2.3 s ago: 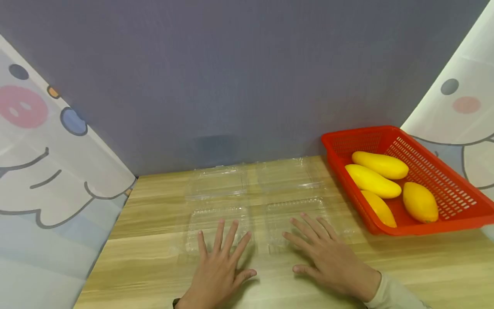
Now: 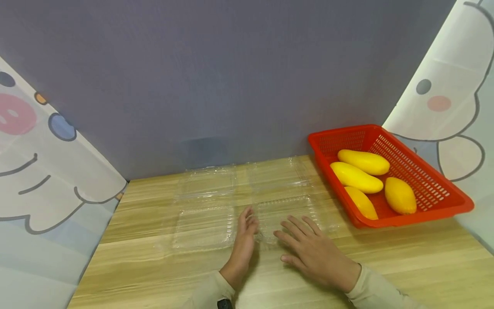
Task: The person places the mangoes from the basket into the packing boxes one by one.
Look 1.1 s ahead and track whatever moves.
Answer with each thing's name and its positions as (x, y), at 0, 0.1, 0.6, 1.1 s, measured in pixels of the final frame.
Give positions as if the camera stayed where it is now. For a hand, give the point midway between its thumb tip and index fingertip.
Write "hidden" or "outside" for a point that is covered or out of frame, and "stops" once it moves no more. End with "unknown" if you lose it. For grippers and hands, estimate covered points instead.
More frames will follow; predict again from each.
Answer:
right hand: (279, 251) (279, 250) (299, 221) (343, 189)

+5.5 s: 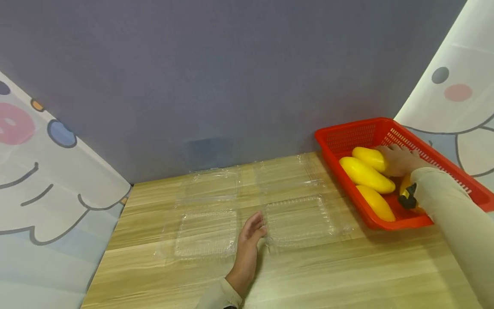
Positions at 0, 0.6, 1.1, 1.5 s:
long yellow mango: hidden hidden (378, 155) (380, 142)

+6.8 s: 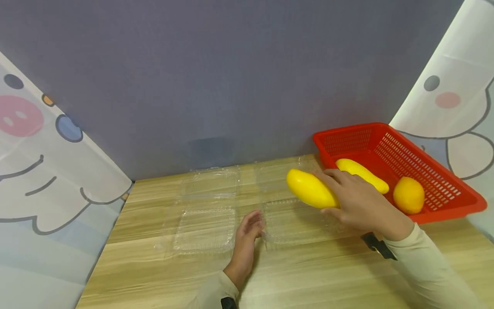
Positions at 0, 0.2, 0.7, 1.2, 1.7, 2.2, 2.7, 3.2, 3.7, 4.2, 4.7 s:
long yellow mango: (314, 190) (311, 193) (302, 203) (301, 206) (299, 210) (296, 211) (295, 212) (295, 213) (292, 215) (289, 217) (287, 218)
right hand: (321, 195) (317, 199) (308, 207) (306, 210) (304, 213) (300, 214) (297, 215) (303, 215) (299, 218) (295, 219) (291, 221)

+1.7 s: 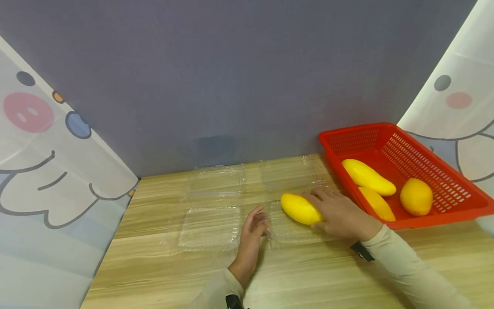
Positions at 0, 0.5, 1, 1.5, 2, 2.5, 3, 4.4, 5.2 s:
long yellow mango: (304, 209) (301, 211) (300, 212) (300, 213) (297, 215) stops
right hand: (309, 213) (305, 214) (302, 215) (308, 215) (304, 218) (300, 219) (296, 221) (298, 219) (325, 203)

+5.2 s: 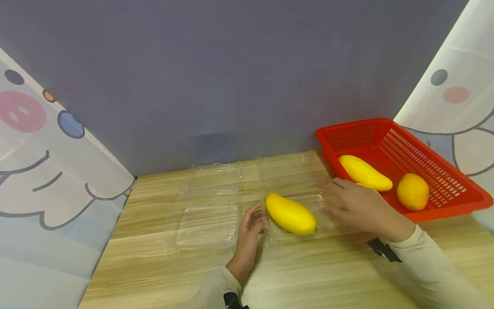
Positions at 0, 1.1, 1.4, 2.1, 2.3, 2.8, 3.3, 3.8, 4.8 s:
right hand: (322, 200) (369, 193) (373, 194) (373, 195) (371, 193) (372, 196) stops

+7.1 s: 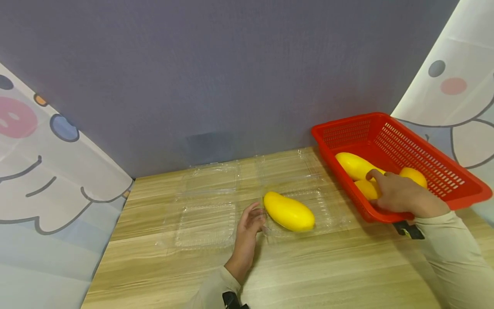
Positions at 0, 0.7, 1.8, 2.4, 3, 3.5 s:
orange-yellow mango: (371, 191) (369, 182) (367, 173) (365, 170) (359, 172) (353, 175)
right hand: (375, 193) (373, 184) (371, 171) (368, 171) (361, 173) (356, 174)

